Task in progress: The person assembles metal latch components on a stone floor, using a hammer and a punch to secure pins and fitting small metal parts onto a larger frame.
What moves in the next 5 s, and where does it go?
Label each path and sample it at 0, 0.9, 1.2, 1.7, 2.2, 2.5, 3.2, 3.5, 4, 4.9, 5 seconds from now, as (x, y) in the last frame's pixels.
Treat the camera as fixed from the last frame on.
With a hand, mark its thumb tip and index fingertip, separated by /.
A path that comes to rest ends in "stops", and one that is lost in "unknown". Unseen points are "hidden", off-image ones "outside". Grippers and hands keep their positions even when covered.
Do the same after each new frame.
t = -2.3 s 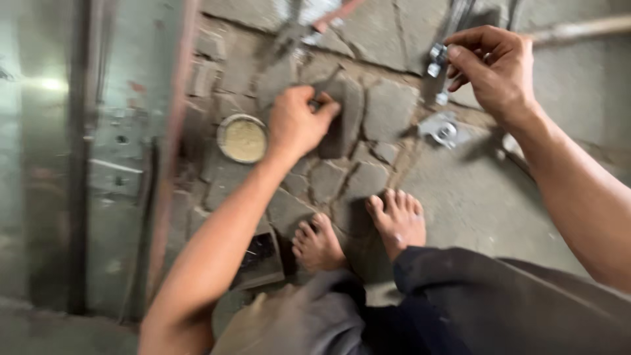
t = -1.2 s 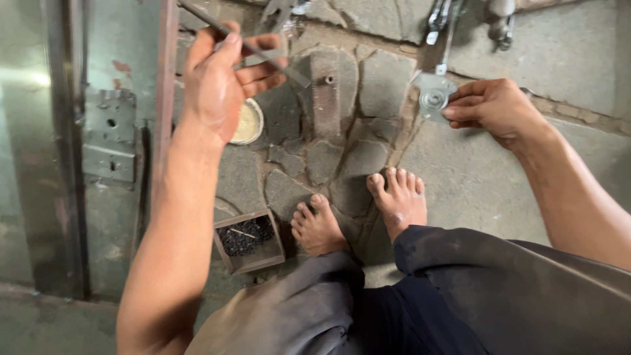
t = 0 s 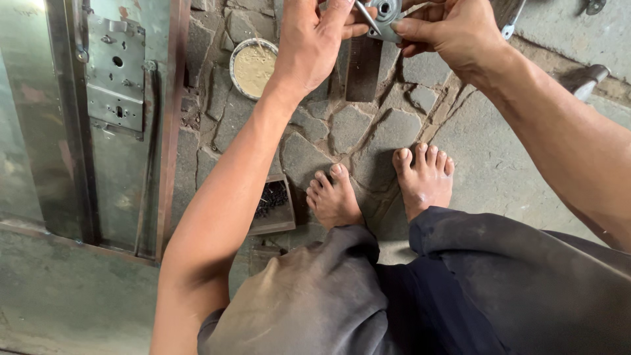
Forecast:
silver latch cam plate: (385, 14) (383, 22) (382, 25) (402, 35) (385, 6) (385, 4) outside outside outside (351, 82) (355, 79)
long thin steel punch: (363, 12) (362, 21) (360, 23) (392, 12) outside (399, 11) hidden hidden hidden (349, 104) (348, 107)
small wooden-handled hammer: (588, 83) (588, 83) (588, 83) (588, 83) (574, 129) outside outside outside (507, 88) (427, 127) (422, 120)
left hand: outside (343, 6)/(356, 1) (341, 7)/(352, 1) (387, 23)/(400, 7) (391, 18)/(395, 11) (385, 29)/(396, 17) (380, 34)/(385, 26) (380, 31)/(386, 20) (375, 33)/(388, 20) (353, 100)/(357, 86) (363, 101)/(358, 94)
right hand: (400, 24)/(400, 13) (399, 29)/(399, 24) (398, 28)/(398, 26) (487, 26)/(493, 19) (571, 139)/(570, 135) (597, 173)/(604, 104) (615, 124)/(627, 32) (602, 137)/(604, 46) (553, 155)/(551, 84) (446, 164)/(441, 120) (447, 158)/(441, 115)

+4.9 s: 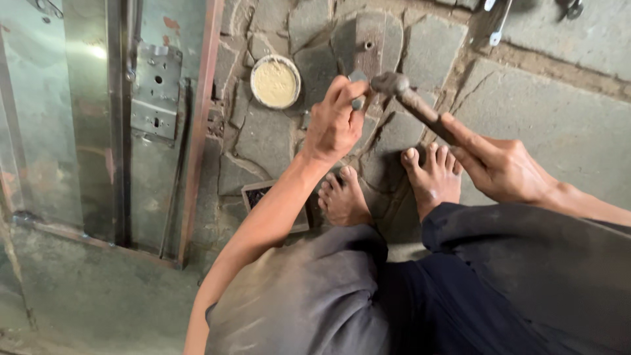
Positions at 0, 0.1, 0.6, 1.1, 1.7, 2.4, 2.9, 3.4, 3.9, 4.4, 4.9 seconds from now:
silver latch cam plate: (358, 81) (361, 78) (365, 84) (364, 88) (401, 46) (393, 49) (392, 49) (393, 40) (392, 33) (394, 27) (396, 29)
long thin steel punch: (357, 103) (356, 106) (349, 108) (348, 74) (347, 33) (367, 39) (367, 39) (380, 20) (388, 11) (391, 7) (359, 12)
small wooden-handled hammer: (429, 116) (424, 111) (471, 101) (478, 100) hidden hidden hidden (466, 95) outside (506, 27) outside
left hand: (361, 99)/(364, 85) (370, 100)/(364, 92) (369, 100)/(356, 98) (372, 105)/(385, 110) (319, 20)/(327, 12) (359, 26)/(370, 31) (364, 24)/(367, 29) (376, 35)/(382, 27) (372, 30)/(384, 19) (379, 38)/(393, 22) (374, 37)/(386, 25)
right hand: (454, 157)/(446, 115) (455, 152)/(446, 110) (474, 127)/(472, 96) (383, 98)/(380, 99) (421, 46)/(419, 51) (415, 46)/(415, 52) (416, 48)/(416, 54) (481, 101)/(510, 73) (617, 115)/(604, 71) (590, 89)/(595, 14) (583, 122)/(584, 66)

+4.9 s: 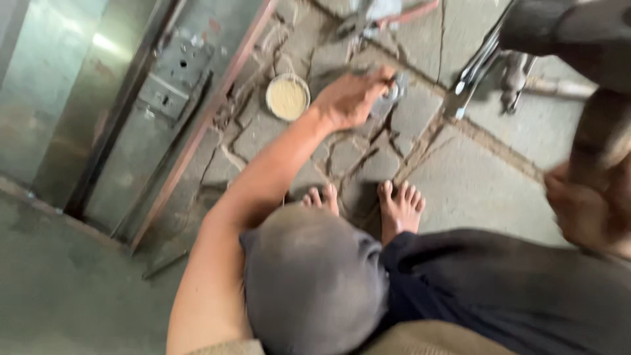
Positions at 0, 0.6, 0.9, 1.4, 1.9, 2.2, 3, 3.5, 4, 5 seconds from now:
silver latch cam plate: (392, 93) (387, 97) (350, 87) (319, 69) (323, 52) (365, 66) hidden hidden hidden (364, 108)
long thin steel punch: (370, 71) (336, 63) (320, 60) (283, 52) (289, 57) (348, 54) (392, 60) (388, 55) (390, 59) (351, 134)
small wooden-handled hammer: (601, 123) (475, 112) (471, 152) (449, 71) (449, 71) (449, 71) (464, 157) (510, 82) outside (418, 128)
left hand: (374, 94)/(385, 87) (373, 91)/(382, 84) (343, 70)/(341, 69) (308, 60)/(299, 48) (301, 61)/(292, 44) (359, 57)/(360, 44) (389, 68)/(395, 58) (389, 68)/(392, 55) (387, 72)/(389, 57) (366, 128)/(362, 124)
right hand: (516, 186)/(519, 148) (487, 182)/(490, 140) (467, 187)/(468, 156) (382, 123)/(369, 94) (366, 44)/(370, 33) (378, 105)/(388, 70) (467, 189)/(471, 175) (514, 156)/(525, 102) (500, 157)/(505, 108) (426, 191)/(425, 155)

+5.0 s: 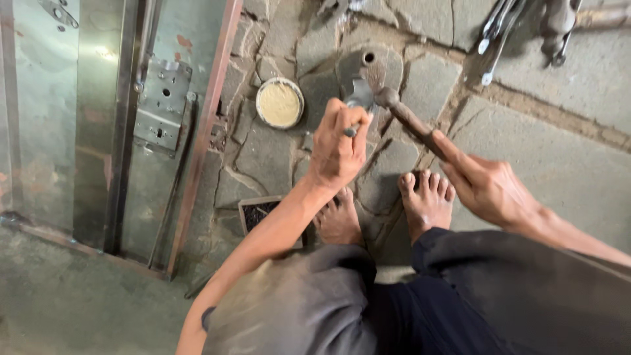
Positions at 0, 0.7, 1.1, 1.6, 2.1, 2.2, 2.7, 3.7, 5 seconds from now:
silver latch cam plate: (361, 96) (357, 96) (386, 61) (386, 68) (385, 64) (386, 62) (383, 60) (362, 123) (382, 107)
long thin steel punch: (351, 129) (340, 121) (295, 47) (346, 34) (370, 36) (375, 35) (376, 33) (351, 112) (357, 76)
small wooden-handled hammer: (419, 128) (427, 97) (427, 97) (427, 97) (427, 97) (458, 135) (496, 107) (455, 120) (511, 146)
left hand: (368, 117)/(361, 116) (357, 114)/(349, 112) (299, 49)/(279, 33) (357, 43)/(352, 31) (373, 49)/(378, 43) (376, 44)/(383, 42) (374, 43)/(378, 43) (358, 102)/(360, 100) (371, 86)/(360, 99)
right hand: (452, 174)/(445, 133) (370, 100)/(376, 102) (403, 60)/(403, 63) (410, 64)/(412, 68) (446, 110)/(467, 83) (465, 133)/(484, 108) (535, 155)/(526, 90) (486, 168)/(485, 118) (409, 119)/(401, 110)

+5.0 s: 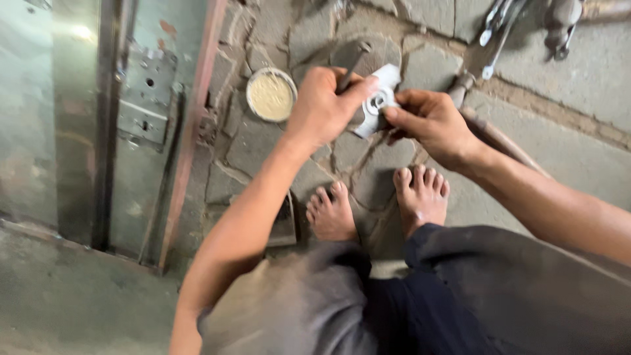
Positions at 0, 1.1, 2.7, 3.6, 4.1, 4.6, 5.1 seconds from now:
silver latch cam plate: (378, 101) (390, 69) (388, 104) (385, 65) stops
long thin steel punch: (352, 68) (292, 145) (269, 154) stops
small wooden-handled hammer: (493, 136) (493, 136) (493, 136) (493, 136) (533, 97) (451, 69) (479, 45)
short thick steel punch: hidden hidden outside (374, 31) (378, 39) (375, 40) (372, 39)
left hand: (367, 79)/(355, 91) (288, 165)/(285, 157) outside (382, 44)/(386, 27) (380, 47)/(384, 29) (377, 50)/(375, 31) (376, 49)/(380, 33)
right hand: (406, 114)/(397, 104) (406, 73)/(401, 73) (411, 111)/(405, 108) (451, 104)/(479, 69) (507, 151)/(513, 99) (482, 130)/(483, 69) (449, 68)/(456, 39)

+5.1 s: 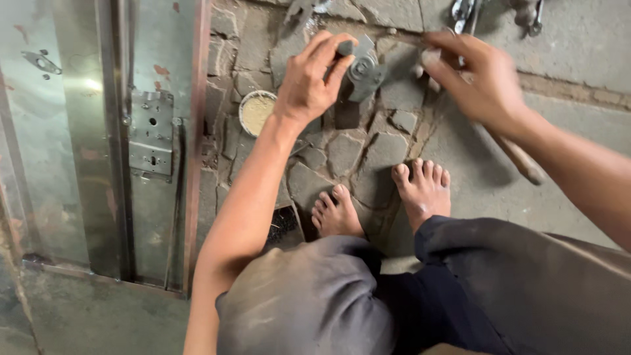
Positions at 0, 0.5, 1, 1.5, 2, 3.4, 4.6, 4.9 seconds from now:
silver latch cam plate: (363, 68) (363, 123) (370, 35) (372, 39) (371, 41) (324, 56) (326, 59) (332, 42)
small wooden-handled hammer: (503, 143) (503, 143) (503, 143) (503, 143) (503, 143) (427, 103) (390, 89) (422, 82)
short thick steel punch: (345, 48) (359, 96) (300, 34) (339, 32) (352, 42) (317, 82) (325, 134) (325, 134)
left hand: (351, 56)/(351, 41) (363, 101)/(360, 84) (307, 41)/(306, 27) (348, 44)/(349, 27) (353, 53)/(352, 34) (329, 82)/(320, 69) (325, 62)/(309, 60) (330, 44)/(318, 51)
right hand: (421, 62)/(424, 34) (373, 95)/(374, 97) (394, 50)/(388, 49) (392, 44)/(389, 42) (397, 59)/(399, 49) (436, 122)/(434, 72) (419, 116)/(411, 75) (439, 112)/(440, 68)

